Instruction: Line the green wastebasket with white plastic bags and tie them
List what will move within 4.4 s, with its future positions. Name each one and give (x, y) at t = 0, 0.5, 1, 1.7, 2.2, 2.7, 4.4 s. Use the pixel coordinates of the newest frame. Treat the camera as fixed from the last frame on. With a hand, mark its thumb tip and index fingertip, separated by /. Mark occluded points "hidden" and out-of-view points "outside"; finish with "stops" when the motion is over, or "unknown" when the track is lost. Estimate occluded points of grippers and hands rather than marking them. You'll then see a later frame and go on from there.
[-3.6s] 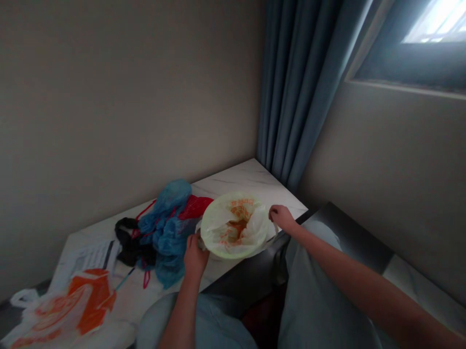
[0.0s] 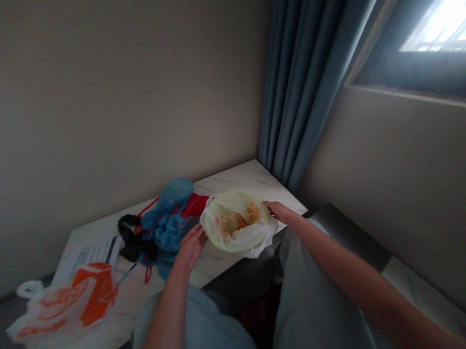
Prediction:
green plastic wastebasket: (237, 224) (239, 228) (239, 231) (231, 235) (233, 235) (233, 235) (236, 229)
white plastic bag with orange print: (237, 222) (240, 224) (239, 228) (232, 232) (234, 232) (232, 233) (233, 228)
left hand: (205, 229)/(206, 222) (210, 229)/(211, 229) (208, 229)/(204, 240) (201, 227)/(199, 225) (203, 232)/(207, 233) (203, 233)/(200, 237) unknown
right hand: (262, 203)/(261, 207) (262, 204)/(256, 211) (265, 209)/(267, 213) (262, 223)/(268, 232) (268, 213)/(263, 225) (261, 219)/(266, 223) (261, 204)/(255, 209)

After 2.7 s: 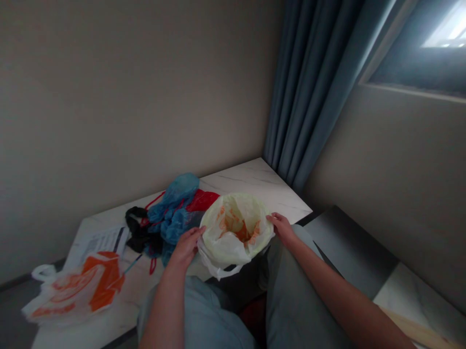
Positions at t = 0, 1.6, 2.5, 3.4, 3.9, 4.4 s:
green plastic wastebasket: (237, 232) (240, 226) (239, 226) (241, 226) (241, 227) (245, 223)
right hand: (266, 217)/(271, 222) (266, 202)/(259, 207) (264, 212)/(258, 201) (258, 183)/(263, 188) (252, 194)/(252, 198) (253, 196)/(249, 195)

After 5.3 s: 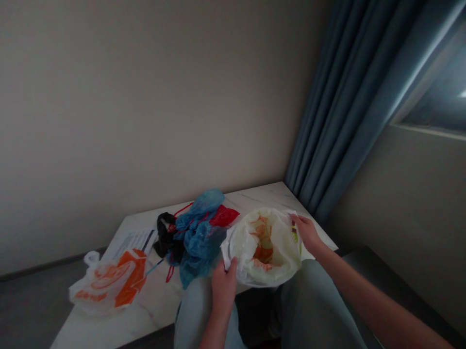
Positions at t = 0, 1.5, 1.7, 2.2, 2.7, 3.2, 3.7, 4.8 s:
white plastic bag with orange print: (262, 247) (260, 225) (257, 229) (262, 228) (261, 234) (259, 241) (258, 241) (255, 243)
left hand: (237, 257)/(237, 259) (203, 223)/(208, 222) (200, 224)/(206, 224) (225, 208)/(228, 202) (253, 217)/(258, 217) (260, 224)/(261, 224) (257, 220)/(257, 222) (251, 224)/(253, 219)
right hand: (292, 215)/(289, 221) (305, 193)/(309, 190) (296, 198)/(310, 193) (307, 191)/(294, 200) (270, 202)/(268, 208) (256, 212)/(259, 222) (256, 220)/(252, 224) (251, 212)/(254, 210)

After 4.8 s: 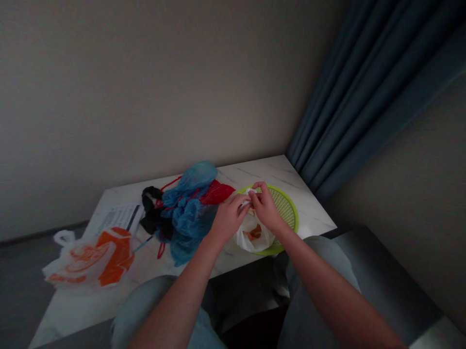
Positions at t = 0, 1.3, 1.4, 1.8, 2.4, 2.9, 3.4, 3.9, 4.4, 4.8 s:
white plastic bag with orange print: (253, 230) (247, 225) (247, 225) (245, 222) (245, 222) (244, 223) (243, 221) (241, 213) (245, 208) (253, 212)
left hand: (249, 207)/(252, 201) (242, 206)/(245, 207) (242, 206)/(243, 209) (238, 200)/(240, 200) (237, 199)/(241, 195) (238, 200)/(240, 195) (236, 197)/(235, 194) (228, 196)/(226, 192) (218, 194)/(210, 190) (217, 194)/(210, 191)
right hand: (249, 193)/(252, 190) (251, 200)/(242, 206) (251, 200)/(242, 204) (252, 201)/(241, 200) (246, 200)/(242, 198) (249, 203)/(242, 201) (245, 205)/(243, 201) (251, 208)/(250, 207) (264, 213)/(265, 217) (289, 201)/(291, 207)

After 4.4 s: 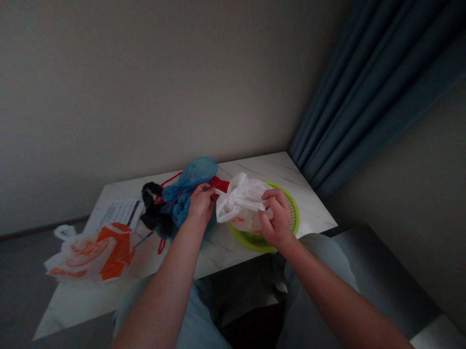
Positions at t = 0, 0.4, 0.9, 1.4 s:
white plastic bag with orange print: (245, 205) (253, 209) (257, 212) (254, 222)
left hand: (217, 191)/(209, 186) (217, 190)/(210, 187) (232, 193)/(226, 186) (251, 199)/(248, 198)
right hand: (264, 211)/(265, 214) (290, 198)/(292, 204) (270, 194)/(271, 194) (254, 201)/(254, 204)

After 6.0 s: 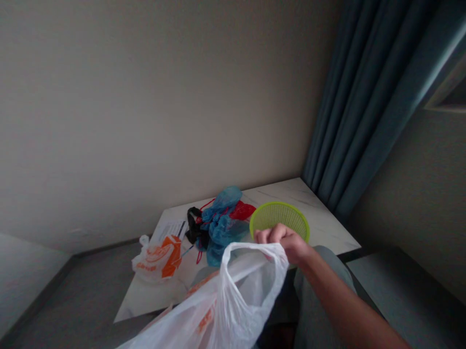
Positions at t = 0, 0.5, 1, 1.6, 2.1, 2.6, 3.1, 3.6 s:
white plastic bag with orange print: (222, 308) (252, 256) (279, 209) (280, 230) (275, 226) (274, 228) (273, 227) (269, 230)

